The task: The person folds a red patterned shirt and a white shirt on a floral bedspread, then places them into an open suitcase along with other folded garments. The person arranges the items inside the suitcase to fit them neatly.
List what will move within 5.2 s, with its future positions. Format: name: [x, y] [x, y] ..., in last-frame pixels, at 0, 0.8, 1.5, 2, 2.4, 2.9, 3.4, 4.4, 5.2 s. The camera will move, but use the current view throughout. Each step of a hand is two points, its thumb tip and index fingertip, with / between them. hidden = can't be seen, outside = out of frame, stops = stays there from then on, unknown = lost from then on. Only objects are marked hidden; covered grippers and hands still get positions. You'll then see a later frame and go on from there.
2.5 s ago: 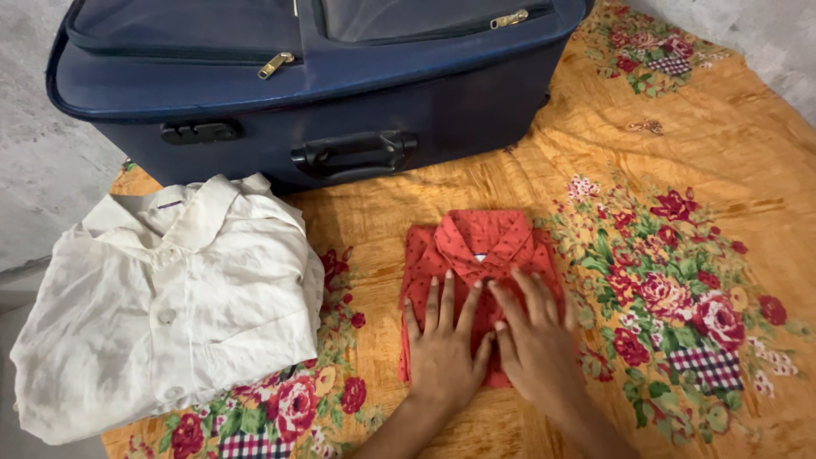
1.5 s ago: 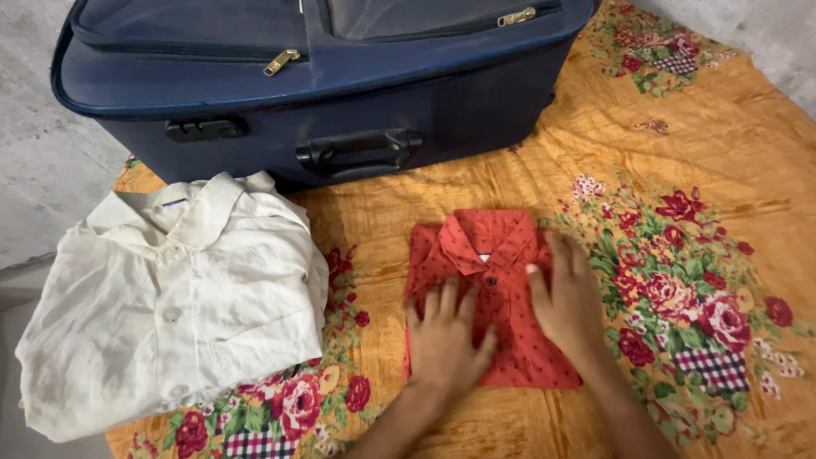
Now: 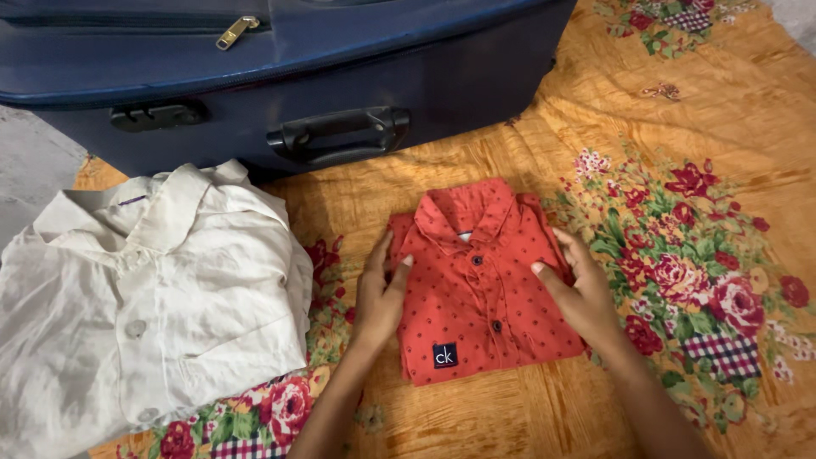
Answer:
blue suitcase with maroon lining: [287, 64] [287, 64] [287, 64] [287, 64] [287, 64] outside outside outside outside
red patterned shirt: [482, 283] [463, 272] [468, 288] [459, 277] stops
left hand: [410, 255]/[389, 226] [387, 245]/[373, 215] [384, 307]/[368, 269] [335, 330]/[307, 243] [230, 158]/[194, 87] [236, 101]/[205, 49] outside unknown
right hand: [536, 264]/[548, 229] [525, 248]/[537, 218] [536, 275]/[548, 240] [564, 254]/[606, 186] [435, 126]/[449, 65] [398, 76]/[424, 50] outside outside/[302, 14] outside

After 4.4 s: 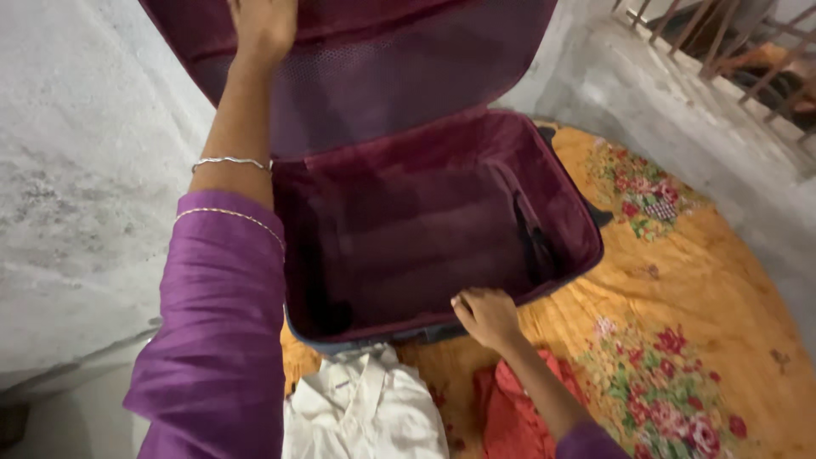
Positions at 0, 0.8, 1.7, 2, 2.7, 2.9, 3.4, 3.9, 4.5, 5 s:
blue suitcase with maroon lining: [427, 210] [435, 228] stops
red patterned shirt: [516, 408] [516, 408] [516, 408] [538, 418] [561, 391] [519, 305] [378, 215] [362, 225] [358, 224] [356, 232]
right hand: [455, 301]/[461, 303] [459, 299]/[461, 291] [549, 365]/[570, 339] [569, 404]/[601, 393] [603, 411]/[601, 368] [573, 331]/[579, 293] [410, 210]/[411, 194] [388, 221]/[396, 206] [375, 221]/[391, 196] [370, 233]/[381, 205]

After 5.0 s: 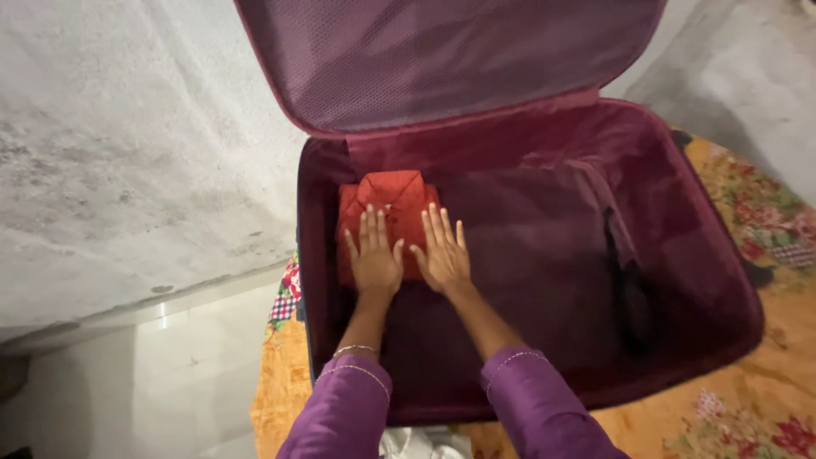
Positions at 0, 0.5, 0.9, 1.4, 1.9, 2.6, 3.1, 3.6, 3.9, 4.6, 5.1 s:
plain white shirt: [421, 445] [421, 445] [421, 445] [421, 445] [421, 445] [400, 458] outside outside outside outside outside
left hand: [401, 239]/[377, 210] [440, 282]/[414, 245] [459, 378]/[426, 333] outside/[417, 457] outside outside outside outside outside outside outside
right hand: [412, 246]/[428, 210] [444, 282]/[464, 240] [466, 371]/[489, 325] outside/[482, 453] outside outside outside outside outside outside outside

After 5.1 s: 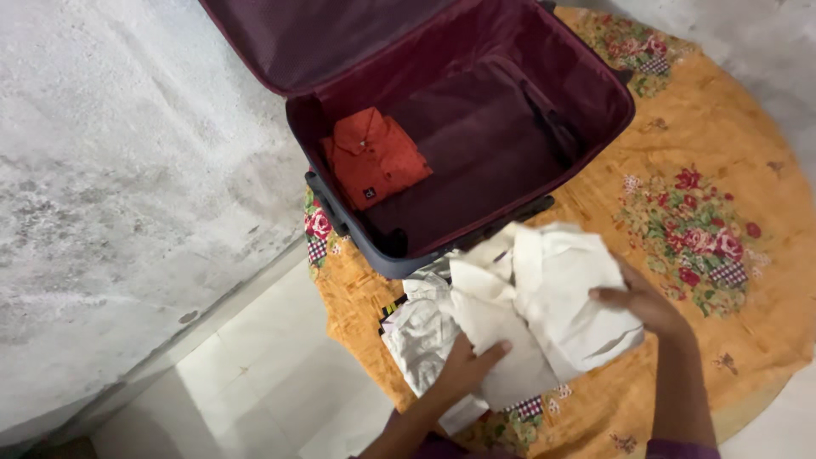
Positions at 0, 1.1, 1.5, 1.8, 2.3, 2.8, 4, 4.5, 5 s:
plain white shirt: [542, 310] [472, 100] [454, 112] [451, 107] [454, 118] [443, 109] stops
white and grey striped shirt: [421, 338] hidden hidden hidden hidden hidden [480, 305] [489, 296] [562, 241]
left hand: [503, 346]/[499, 333] [443, 122]/[435, 117] [432, 126]/[421, 121] [441, 119]/[422, 102] [447, 133]/[431, 114] [458, 126]/[448, 104] [501, 295]/[516, 269] [510, 299]/[533, 262] [531, 251]/[533, 207]
right hand: [591, 296]/[594, 255] [505, 87]/[505, 69] [487, 96]/[494, 78] [468, 106]/[478, 83] [459, 117]/[475, 101] [472, 113]/[486, 90] [511, 304]/[530, 295] [521, 300]/[518, 284] [587, 273]/[590, 249]

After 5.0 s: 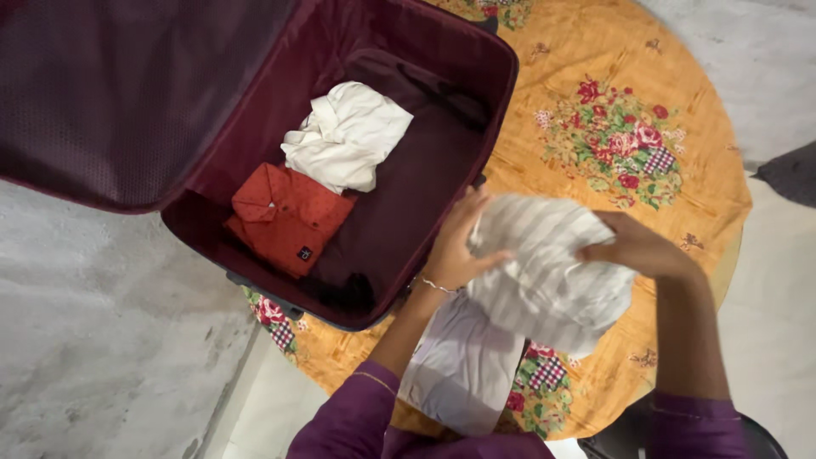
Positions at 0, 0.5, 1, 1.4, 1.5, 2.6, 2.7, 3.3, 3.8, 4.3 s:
white and grey striped shirt: [548, 272] [562, 164] [463, 142] [400, 114] [386, 100] [393, 92] [393, 93] [374, 81] [380, 76] [380, 76]
black strap: [446, 98] [446, 98] hidden hidden hidden [459, 69] [461, 72] [454, 77] stops
left hand: [507, 256]/[487, 207] [463, 199]/[495, 191] [405, 153]/[401, 138] [356, 86]/[339, 56] [343, 60]/[325, 31] [407, 75]/[394, 48] [408, 76]/[395, 49] [421, 80]/[413, 46] [470, 159]/[484, 121] [499, 254]/[514, 233]
right hand: [578, 258]/[569, 225] [639, 149]/[633, 119] [529, 100]/[524, 80] [452, 100]/[446, 80] [441, 87]/[439, 65] [457, 76]/[463, 44] [458, 78]/[465, 52] [470, 38]/[465, 16] [497, 127]/[499, 107] [499, 280]/[498, 255]

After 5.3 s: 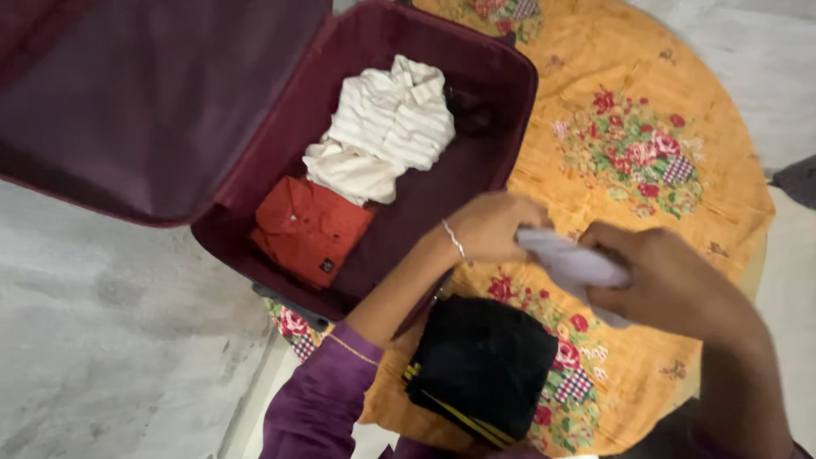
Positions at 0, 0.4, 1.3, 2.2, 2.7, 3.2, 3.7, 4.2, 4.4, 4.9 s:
pale lavender garment: [574, 268] [413, 227] [460, 168] [469, 135] [477, 146] [471, 139] [468, 147] stops
black garment with yellow stripes: [482, 367] [482, 367] [482, 367] [482, 367] [482, 367] [482, 367] [482, 367] [482, 367] [482, 367] [490, 392]
black strap: [472, 112] [472, 112] [473, 106] [471, 80] [475, 76] [456, 114] stops
left hand: [534, 261]/[535, 240] [403, 194]/[404, 166] [461, 160]/[455, 129] [481, 165]/[476, 141] [497, 128]/[489, 97] [491, 138]/[483, 113] [497, 175]/[492, 138] [519, 267]/[528, 222] [516, 304]/[530, 270] [485, 368]/[491, 325]
right hand: [577, 294]/[576, 263] [454, 202]/[450, 179] [484, 120]/[490, 117] [485, 70]/[484, 58] [480, 32]/[469, 30] [484, 53]/[482, 43] [503, 141]/[501, 125] [521, 253]/[521, 220] [516, 309]/[513, 293] [509, 356]/[513, 324]

